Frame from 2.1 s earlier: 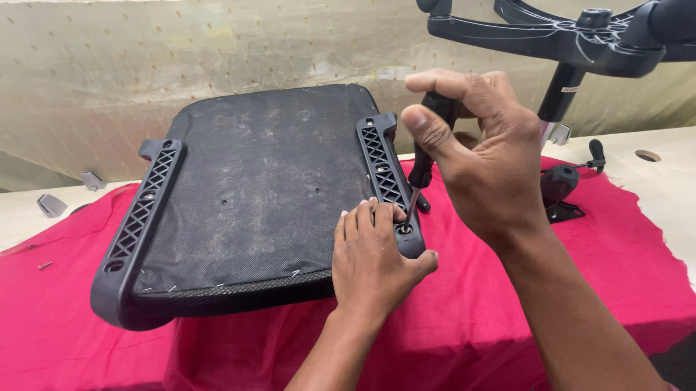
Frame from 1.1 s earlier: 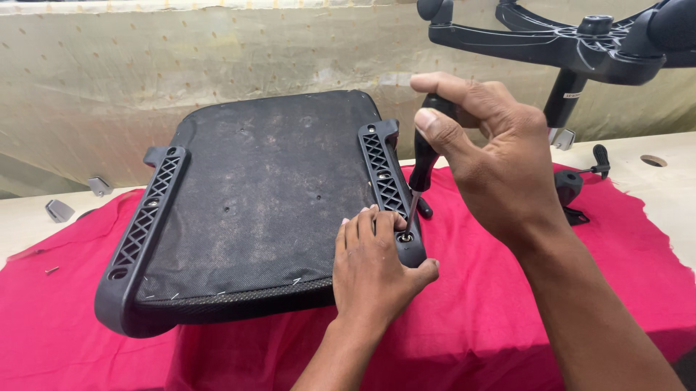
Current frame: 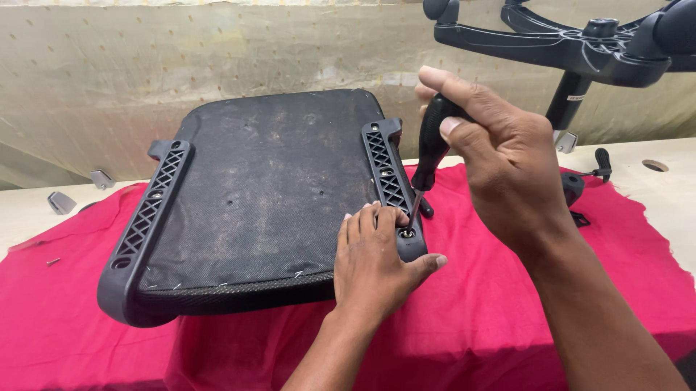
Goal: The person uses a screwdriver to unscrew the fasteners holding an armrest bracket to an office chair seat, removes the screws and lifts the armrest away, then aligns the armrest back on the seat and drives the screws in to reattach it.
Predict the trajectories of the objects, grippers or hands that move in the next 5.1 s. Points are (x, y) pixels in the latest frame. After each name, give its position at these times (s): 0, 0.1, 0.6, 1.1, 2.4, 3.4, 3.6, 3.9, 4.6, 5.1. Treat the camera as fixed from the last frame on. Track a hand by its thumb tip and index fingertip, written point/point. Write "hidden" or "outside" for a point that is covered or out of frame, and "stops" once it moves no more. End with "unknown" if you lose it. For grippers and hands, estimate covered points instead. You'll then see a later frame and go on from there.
left hand: (442, 262)/(401, 220) (443, 262)/(400, 221) (442, 264)/(401, 222) (441, 275)/(400, 219) (430, 249)/(375, 201) (429, 247)/(386, 200) (429, 247)/(386, 202) (433, 249)/(387, 199) (428, 243)/(390, 206) (432, 247)/(392, 211)
right hand: (450, 128)/(432, 81) (429, 134)/(426, 85) (423, 133)/(422, 92) (437, 127)/(434, 86) (387, 132)/(403, 99) (395, 138)/(408, 90) (398, 122)/(416, 83) (415, 124)/(416, 78) (409, 135)/(411, 93) (416, 124)/(415, 80)

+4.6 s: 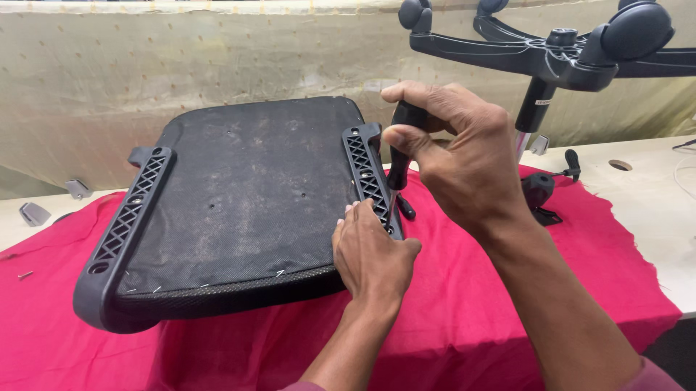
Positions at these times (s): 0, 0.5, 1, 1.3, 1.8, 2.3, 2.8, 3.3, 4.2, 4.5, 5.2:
black-handled screwdriver: (400, 161) (404, 158) (422, 162) (416, 167) (386, 152) (196, 179) (183, 209) (195, 204) (218, 193) stops
silver screw: (389, 230) (391, 232) (389, 229) (390, 234) (390, 248) (390, 248) hidden hidden hidden hidden hidden
left hand: (409, 240)/(373, 205) (413, 244)/(375, 210) (409, 243)/(373, 210) (412, 248)/(368, 202) (389, 225)/(350, 204) (219, 186)/(206, 158) (156, 199)/(156, 206) (172, 243)/(176, 235) (184, 236)/(188, 240) (202, 256)/(199, 256) (198, 265)/(198, 263)
right hand: (386, 134)/(387, 95) (393, 124)/(391, 83) (399, 135)/(389, 120) (411, 147)/(389, 107) (373, 127)/(416, 96) (228, 187)/(239, 162) (192, 184)/(207, 177) (168, 172)/(175, 174) (182, 168)/(188, 169) stops

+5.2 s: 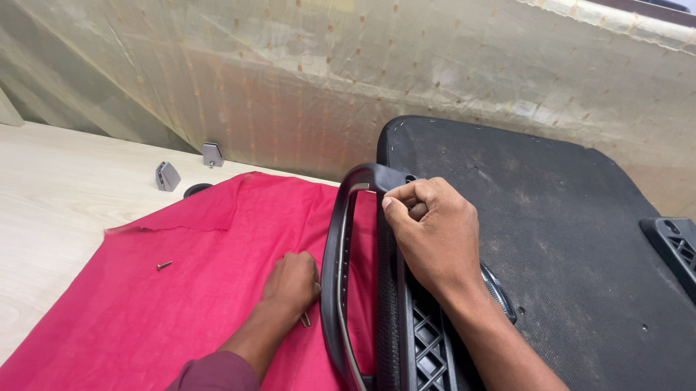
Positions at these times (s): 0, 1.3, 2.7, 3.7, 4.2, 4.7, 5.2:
silver screw: hidden (368, 199) (417, 181) (407, 186) (411, 181) (407, 181) (403, 180)
left hand: (311, 286)/(311, 283) (346, 226)/(348, 225) (390, 186)/(389, 195) (414, 205)/(398, 169) (412, 201)/(385, 173) (412, 202)/(387, 174) (414, 204)/(403, 175)
right hand: (389, 199)/(389, 204) (376, 215)/(376, 201) (426, 173)/(430, 163) (414, 189)/(412, 178) (416, 184)/(412, 172) (409, 171)/(421, 177) (408, 179)/(414, 178)

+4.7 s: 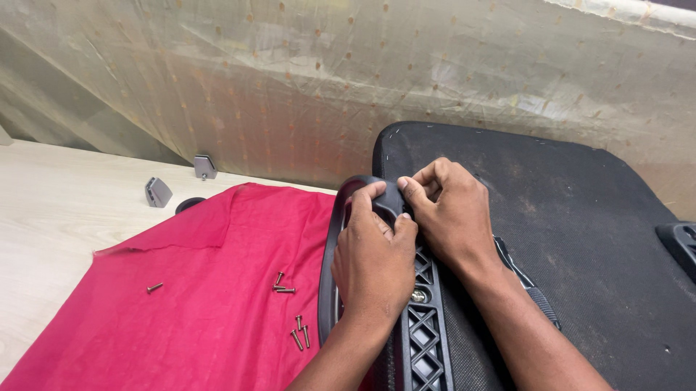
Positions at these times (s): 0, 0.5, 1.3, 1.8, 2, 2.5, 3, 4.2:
silver screw: (401, 194) (397, 193) (415, 194) (428, 188) (427, 189) (426, 187) (425, 183) (429, 178)
left hand: (406, 219)/(379, 188) (408, 220)/(396, 189) (404, 221)/(384, 227) (348, 182)/(360, 237) (352, 181)/(357, 237) (355, 177)/(351, 238) (353, 176)/(347, 237) (409, 298)/(409, 337)
right hand: (403, 183)/(416, 188) (402, 192)/(409, 191) (424, 176)/(423, 175) (440, 171)/(434, 180) (438, 172)/(431, 179) (438, 171)/(429, 180) (438, 169)/(428, 180) (440, 161)/(438, 168)

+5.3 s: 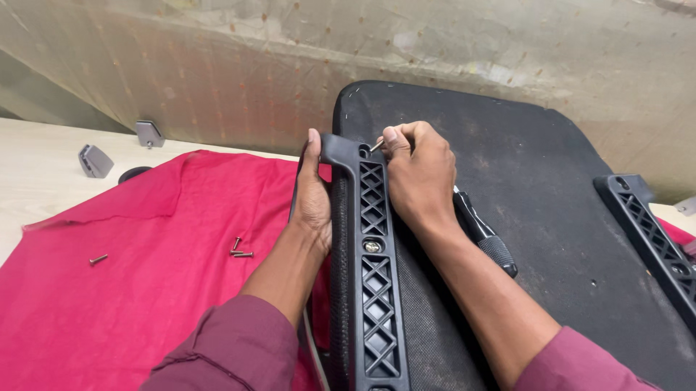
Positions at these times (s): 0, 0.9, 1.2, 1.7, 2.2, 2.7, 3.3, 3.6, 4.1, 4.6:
left hand: (312, 128)/(380, 146) (315, 131)/(369, 153) (316, 130)/(374, 157) (361, 178)/(350, 228) (362, 178)/(354, 160) (375, 179)/(358, 138) (378, 178)/(360, 142) (377, 180)/(356, 142) (375, 181)/(359, 143) (374, 180)/(351, 144)
right hand: (392, 131)/(392, 142) (398, 127)/(386, 138) (398, 123)/(391, 134) (383, 134)/(382, 134) (386, 138)/(385, 134) (382, 145)/(382, 139) (375, 151)/(375, 142) stops

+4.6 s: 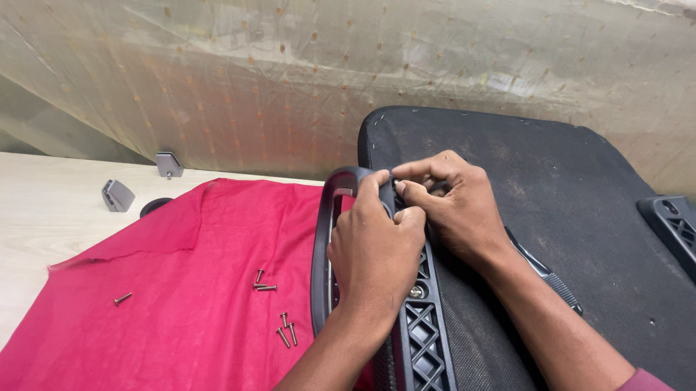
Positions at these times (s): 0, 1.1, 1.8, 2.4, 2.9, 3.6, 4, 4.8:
silver screw: (396, 181) hidden hidden hidden hidden (446, 228) stops
left hand: (405, 213)/(379, 176) (405, 211)/(371, 170) (403, 212)/(368, 170) (407, 208)/(374, 175) (404, 208)/(375, 179) (400, 236)/(406, 289) (401, 330)/(411, 324) (420, 336)/(404, 341)
right hand: (401, 185)/(398, 177) (395, 181)/(400, 178) (391, 176)/(395, 164) (397, 178)/(400, 173) (392, 176)/(404, 181) (434, 352)/(430, 324) outside outside

